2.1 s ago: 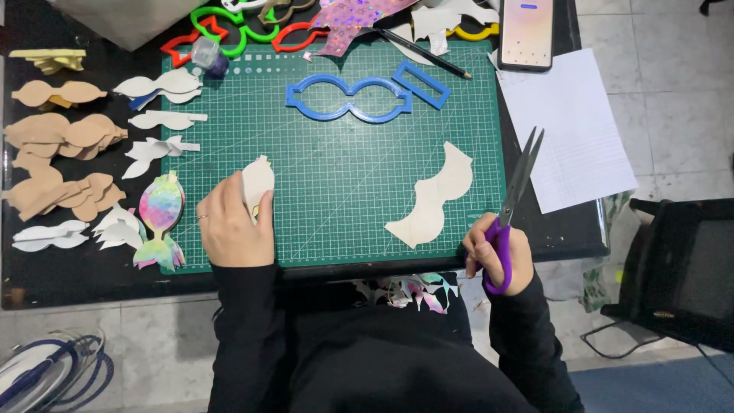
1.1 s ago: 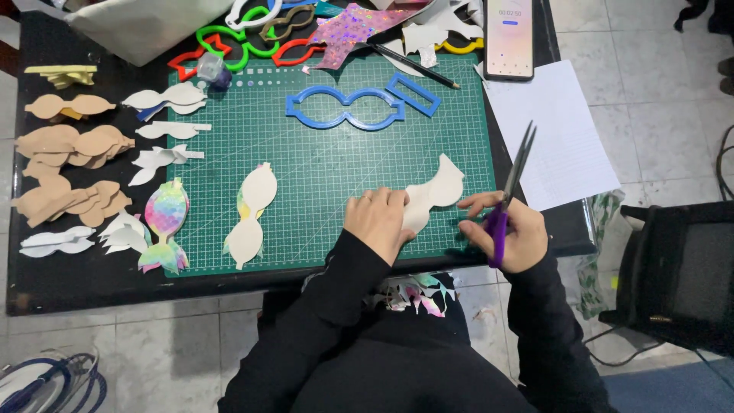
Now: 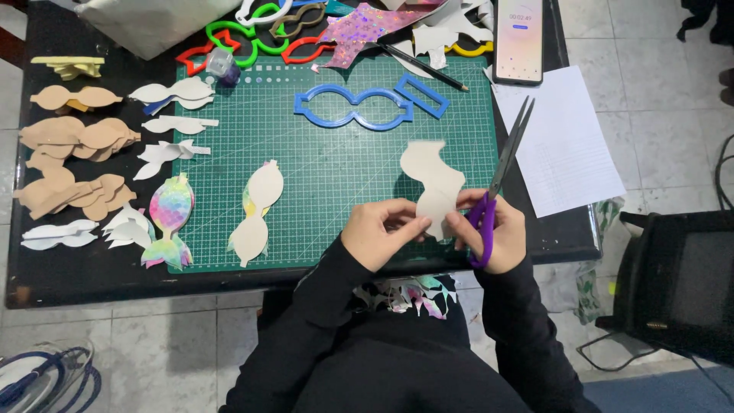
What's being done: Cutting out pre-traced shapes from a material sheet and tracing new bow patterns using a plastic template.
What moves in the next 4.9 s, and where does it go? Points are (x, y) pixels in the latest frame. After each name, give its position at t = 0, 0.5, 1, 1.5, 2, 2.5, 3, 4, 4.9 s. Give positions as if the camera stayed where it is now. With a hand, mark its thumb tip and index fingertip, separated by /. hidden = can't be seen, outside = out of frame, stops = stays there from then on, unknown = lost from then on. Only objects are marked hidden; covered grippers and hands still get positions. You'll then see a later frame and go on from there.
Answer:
purple-handled scissors: (491, 195) (496, 202) (488, 252) (442, 267) (442, 267) (442, 267) (444, 267) (451, 265) (452, 264)
white piece with traced bow shape: (436, 192) (429, 203) (423, 195) (422, 195) (431, 197) (430, 197) (433, 197) (436, 208) (435, 209)
left hand: (427, 219)/(429, 215) (425, 216)/(427, 213) (421, 214)/(422, 205) (427, 217)/(428, 215) (433, 218)/(427, 228) (434, 219)/(427, 231) (437, 219)/(431, 229) (445, 227)/(440, 219) (446, 229)/(439, 218)
right hand: (445, 215)/(454, 200) (452, 221)/(457, 208) (452, 279)/(461, 267) (431, 306)/(434, 297) (425, 310)/(431, 291) (425, 311)/(436, 296) (427, 309)/(438, 298) (436, 306)/(426, 301) (436, 302)/(430, 303)

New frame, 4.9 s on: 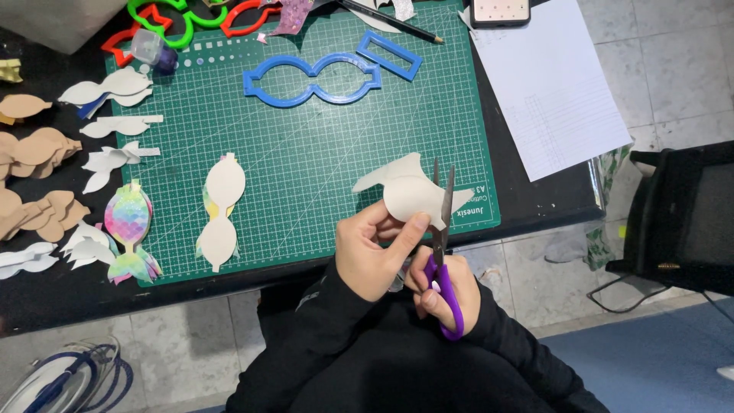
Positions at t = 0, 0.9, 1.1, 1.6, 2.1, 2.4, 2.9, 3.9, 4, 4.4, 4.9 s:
white piece with traced bow shape: (413, 194) (383, 168) (375, 169) (373, 176) (371, 172) (373, 169) (382, 167) (388, 175) (389, 175) (390, 177) (394, 180)
left hand: (427, 216)/(420, 202) (430, 205)/(391, 176) (425, 208)/(387, 180) (417, 213)/(388, 192) (415, 212)/(382, 189) (413, 213)/(382, 183) (419, 220)/(371, 157) (415, 221)/(377, 154) stops

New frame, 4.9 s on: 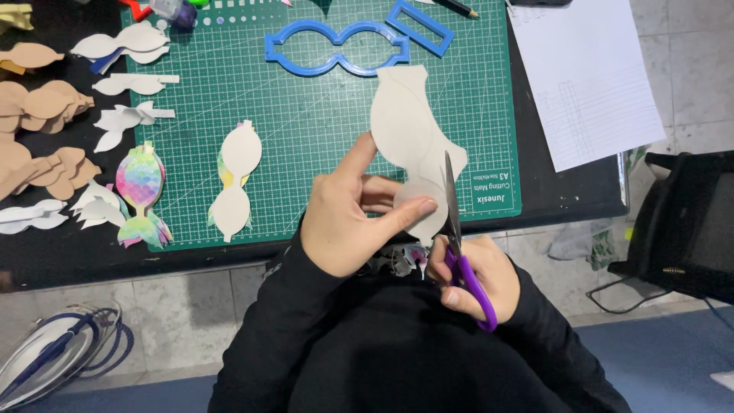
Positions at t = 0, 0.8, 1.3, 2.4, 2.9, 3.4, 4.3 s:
white piece with traced bow shape: (417, 158) (421, 167) (428, 176) (439, 190) (442, 192) (440, 192) (437, 201)
left hand: (432, 204)/(405, 127) (431, 214)/(407, 139) (431, 214)/(421, 131) (435, 216)/(431, 140) (433, 218)/(433, 141) (434, 217)/(437, 141) (431, 210)/(424, 203)
right hand: (442, 293)/(447, 282) (451, 296)/(460, 283) (453, 297)/(455, 277) (462, 297)/(467, 273) (463, 296)/(479, 276) (459, 296)/(479, 276) (426, 298)/(434, 284)

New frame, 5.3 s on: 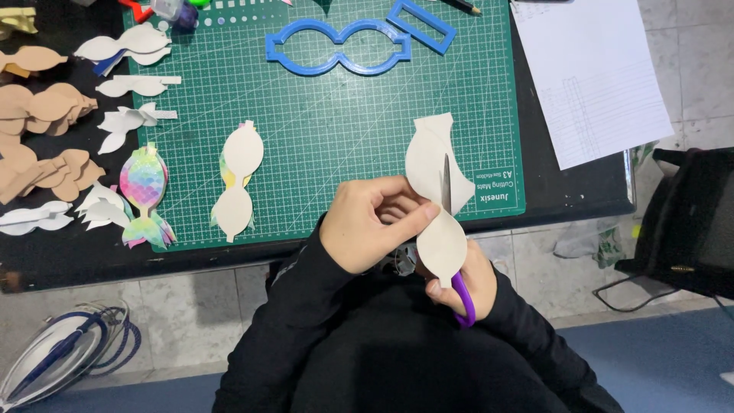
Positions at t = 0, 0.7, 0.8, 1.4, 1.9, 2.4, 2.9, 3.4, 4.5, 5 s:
white piece with traced bow shape: (437, 204) (438, 203) (441, 204) (448, 209) (452, 208) (453, 209) (447, 205) (451, 212) (443, 221) (438, 212)
left hand: (433, 208)/(430, 207) (431, 187)/(428, 194) (434, 187)/(434, 195) (441, 197)/(442, 202) (443, 203)/(438, 207) (442, 204)/(434, 207) (440, 202)/(436, 213) (449, 197)/(439, 211) (439, 196)/(422, 214) (439, 181)/(422, 193)
right hand: (420, 281)/(432, 281) (419, 280)/(438, 280) (418, 283)/(430, 280) (430, 283)/(417, 226) (435, 287)/(423, 270) (436, 284)/(425, 270) (426, 285)/(427, 277) (435, 284)/(427, 273) (435, 291)/(439, 280) (441, 313)/(435, 290)

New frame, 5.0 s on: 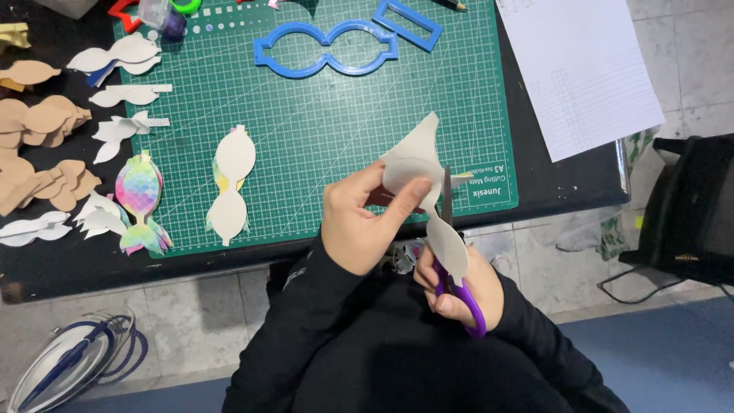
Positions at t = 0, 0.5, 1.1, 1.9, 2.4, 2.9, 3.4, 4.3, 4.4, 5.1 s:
purple-handled scissors: (448, 249) (455, 235) (450, 239) (445, 241) (447, 242) (450, 242) (452, 243) (449, 238) stops
white piece with traced bow shape: (430, 210) (436, 222) (428, 228) (419, 226) (414, 226) (416, 225) (416, 218) (411, 222) (412, 223) (414, 230)
left hand: (429, 178)/(414, 191) (437, 197)/(415, 211) (429, 199)/(409, 215) (429, 203)/(414, 219) (423, 198)/(415, 212) (431, 205)/(425, 220) (429, 204)/(426, 214) (422, 202)/(426, 210) stops
right hand: (436, 310)/(431, 288) (438, 283)/(433, 293) (436, 285)/(446, 285) (427, 291)/(430, 276) (428, 296)/(441, 280) (434, 300)/(441, 282) (438, 298)/(453, 283) (440, 294)/(456, 276) stops

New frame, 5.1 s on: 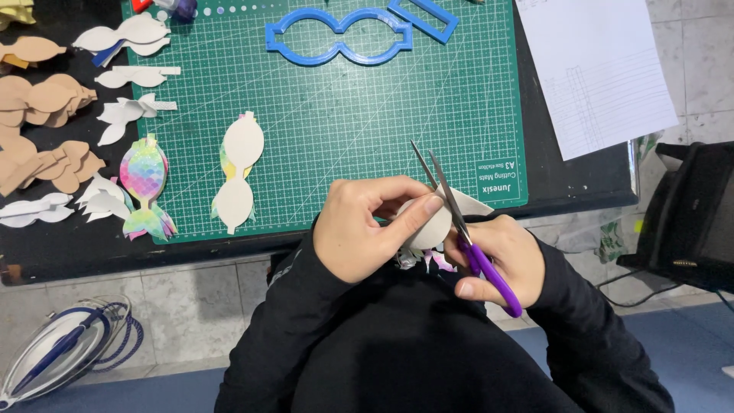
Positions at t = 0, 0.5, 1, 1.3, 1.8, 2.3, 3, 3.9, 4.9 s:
purple-handled scissors: (464, 234) (466, 232) (455, 224) (450, 212) (516, 131) (447, 108) stops
white piece with traced bow shape: (427, 225) (430, 225) (442, 233) (440, 221) (325, 294) (317, 323) (271, 240) (254, 146) (79, 201)
stack of white-backed bow cutouts: (239, 173) (239, 173) (239, 173) (239, 173) (239, 173) (239, 173) (239, 173) (246, 150) (78, 201)
narrow white scalloped offcut: hidden hidden (476, 183) (476, 183) (476, 183) (380, 136) hidden hidden hidden
left hand: (437, 197)/(441, 208) (439, 195)/(442, 200) (440, 191)/(446, 202) (436, 180)/(444, 189) (311, 270)/(317, 276) (314, 309)/(322, 313) (274, 233)/(271, 225) (259, 175)/(211, 162) (60, 217)/(48, 207)
right hand: (451, 293)/(467, 271) (452, 290)/(468, 272) (424, 278)/(439, 268) (419, 253)/(435, 263) (517, 177)/(525, 123) (392, 193)/(398, 113) (285, 209)/(277, 186) (275, 143)/(242, 107) (88, 172)/(97, 158)

